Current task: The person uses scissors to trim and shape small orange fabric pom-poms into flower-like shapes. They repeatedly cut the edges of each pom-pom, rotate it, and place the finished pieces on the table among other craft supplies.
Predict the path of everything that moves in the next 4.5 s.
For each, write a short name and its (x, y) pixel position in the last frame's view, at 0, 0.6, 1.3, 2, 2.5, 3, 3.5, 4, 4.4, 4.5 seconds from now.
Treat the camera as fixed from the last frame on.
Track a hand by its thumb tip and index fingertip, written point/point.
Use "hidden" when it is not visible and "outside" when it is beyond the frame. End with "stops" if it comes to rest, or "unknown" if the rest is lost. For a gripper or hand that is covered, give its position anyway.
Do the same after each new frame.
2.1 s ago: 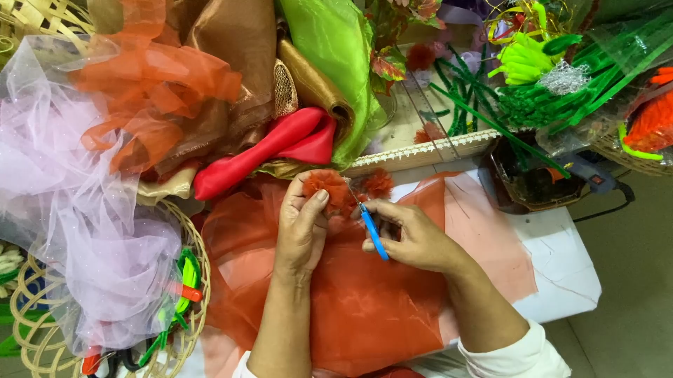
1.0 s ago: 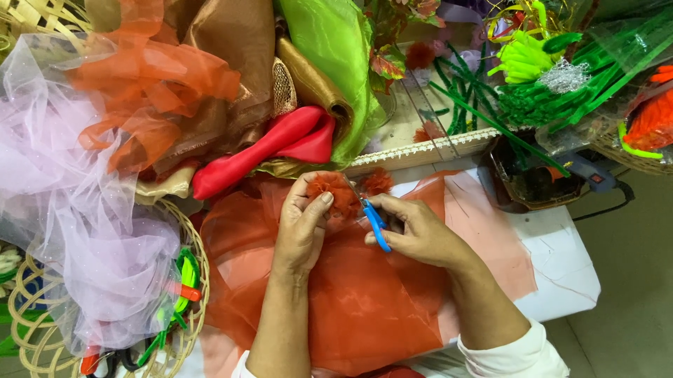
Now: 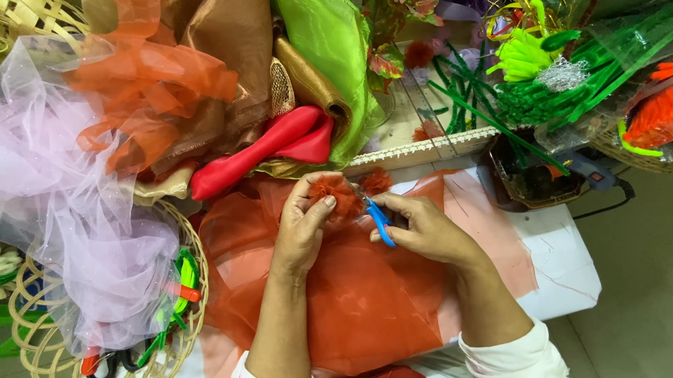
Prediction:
blue-handled scissors: (376, 216) (380, 220) (381, 219) (383, 218) (386, 216) (387, 214) (402, 185) (421, 174) (416, 181) (414, 181)
left hand: (331, 197)/(334, 171) (337, 199)/(338, 174) (338, 201)/(340, 174) (337, 201)/(341, 174) (342, 204)/(347, 180) (347, 212)/(352, 187) (308, 185)/(330, 158) (324, 192)/(321, 184) (318, 184)/(319, 177) (321, 186)/(316, 177)
right hand: (369, 231)/(358, 209) (369, 244)/(367, 220) (371, 242)/(365, 220) (372, 237)/(364, 213) (381, 235)/(369, 211) (383, 228)/(371, 212) (392, 197)/(397, 167) (421, 187)/(435, 161) (419, 196)/(432, 175) (419, 195)/(431, 170)

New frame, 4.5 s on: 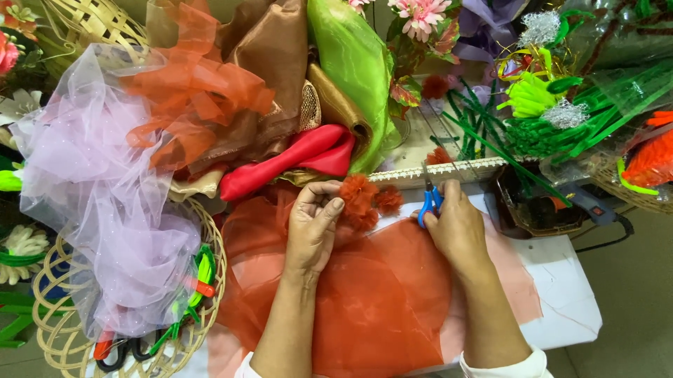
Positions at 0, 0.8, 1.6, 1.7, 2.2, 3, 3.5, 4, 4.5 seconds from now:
orange fabric pom-pom: (357, 196) (365, 194) (385, 207) (385, 207) (388, 207) (408, 196) (397, 202) (380, 211) (430, 167)
left hand: (342, 197)/(337, 188) (345, 202)/(343, 182) (373, 215)/(373, 200) (375, 214)/(373, 199) (378, 214)/(379, 205) (357, 201)/(360, 184) (372, 223)/(358, 194) (357, 217)/(358, 211) (362, 215)/(364, 213)
right hand: (429, 214)/(442, 192) (417, 200)/(419, 190) (393, 212)/(396, 201) (392, 213)/(394, 203) (392, 216)/(394, 205) (418, 203)/(415, 197) (407, 210)/(409, 204) (395, 221)/(391, 217) (442, 175)/(441, 169)

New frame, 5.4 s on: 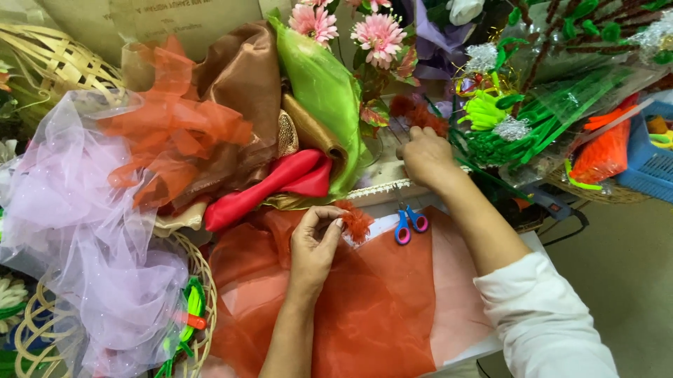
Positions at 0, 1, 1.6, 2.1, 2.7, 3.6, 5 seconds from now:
orange fabric pom-pom: (354, 220) (395, 150) (460, 201) (377, 194) (355, 248) (342, 255) hidden
left hand: (341, 221)/(343, 217) (381, 143)/(382, 135) (426, 154)/(437, 144) (376, 191)/(379, 167) (354, 253)/(364, 231) (343, 257)/(353, 237) (356, 307)/(365, 291)
right hand: (409, 165)/(408, 161) (415, 159)/(417, 162) (464, 198)/(462, 198) (403, 171)/(389, 171) (438, 212)/(442, 203) (420, 118)/(416, 108) (432, 113)/(431, 106)

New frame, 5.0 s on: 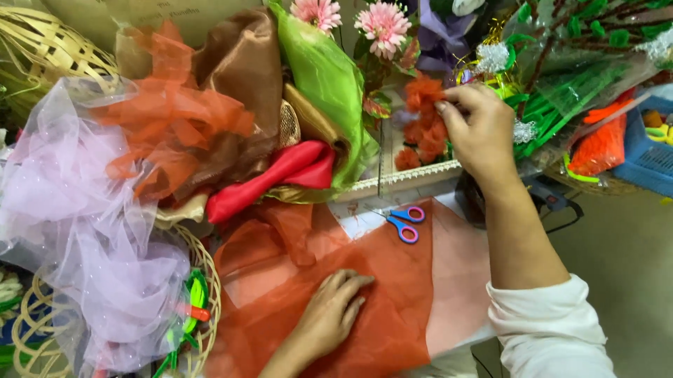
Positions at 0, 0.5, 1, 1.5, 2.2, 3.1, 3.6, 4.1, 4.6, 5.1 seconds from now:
blue-handled scissors: (401, 220) (401, 220) (401, 220) (401, 220) (401, 220) (401, 220) (401, 220) (405, 223) (426, 235) (451, 250)
orange fabric pom-pom: hidden hidden hidden hidden (341, 238) (342, 217) (341, 220) (342, 228) (372, 298) (372, 298)
orange fabric pom-pom: (423, 92) (358, 220) (356, 236) (355, 228) stops
orange fabric pom-pom: (429, 124) (379, 245) (383, 239) (387, 232) stops
left hand: (363, 297)/(372, 282) (378, 245)/(373, 244) (330, 257)/(332, 233) (327, 267)/(328, 240) (338, 233)/(341, 213) (335, 232)/(339, 194) (336, 235)/(327, 209) (329, 235)/(328, 195) (347, 246)/(355, 224) (363, 329)/(390, 279)
right hand: (441, 104)/(440, 97) (374, 221)/(370, 213) (375, 233)/(371, 229) (371, 284)/(369, 268) (383, 276)/(380, 257) (415, 226)/(413, 212) (407, 231)/(406, 215) (416, 237)/(406, 208) (443, 252)/(434, 225) (461, 267)/(458, 238)

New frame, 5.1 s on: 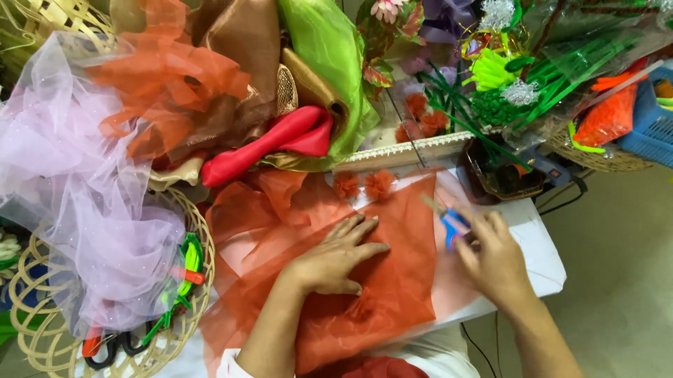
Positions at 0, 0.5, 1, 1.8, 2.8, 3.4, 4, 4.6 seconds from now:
blue-handled scissors: (449, 222) (348, 318) (391, 265) (386, 169) (396, 173) (388, 177) (375, 185) (371, 186)
orange fabric pom-pom: (360, 308) hidden hidden (326, 183) (357, 181) (353, 185) (332, 178) (321, 187)
left hand: (357, 297)/(386, 249) (353, 287)/(383, 244) (362, 230)/(374, 222) (334, 186)/(326, 154) (369, 194)/(352, 173) (357, 189)/(357, 176) (333, 185)/(331, 171) (320, 193)/(321, 176)
right hand: (458, 239)/(457, 209) (353, 322)/(341, 310) (383, 276)/(388, 252) (367, 178)/(378, 149) (375, 180)/(388, 153) (370, 186)/(380, 158) (362, 199)/(364, 171) (359, 199)/(361, 170)

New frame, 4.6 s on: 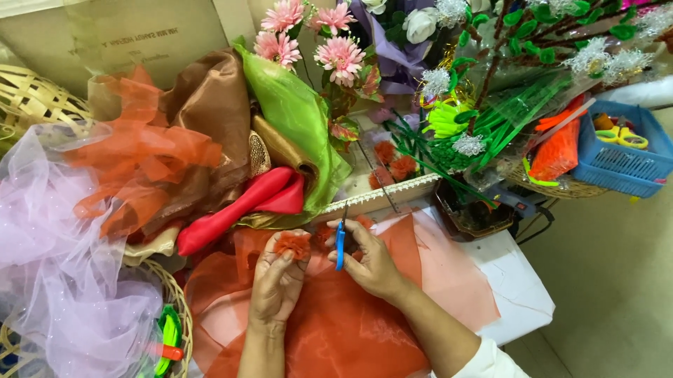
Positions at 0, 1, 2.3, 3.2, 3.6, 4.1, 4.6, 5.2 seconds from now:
blue-handled scissors: (341, 239) (338, 252) (331, 263) (333, 259) (337, 263) (511, 153) (373, 237) (332, 262)
left hand: (292, 252)/(293, 233) (290, 246)/(292, 228) (297, 240)/(297, 226) (292, 240)/(290, 228) (296, 238)/(294, 227) stops
right hand: (329, 254)/(330, 225) (330, 276)/(326, 237) (327, 288)/(322, 252) (330, 278)/(323, 257) (342, 279)/(332, 249) (484, 138)/(533, 121) (345, 247)/(374, 195) (341, 284)/(328, 245)

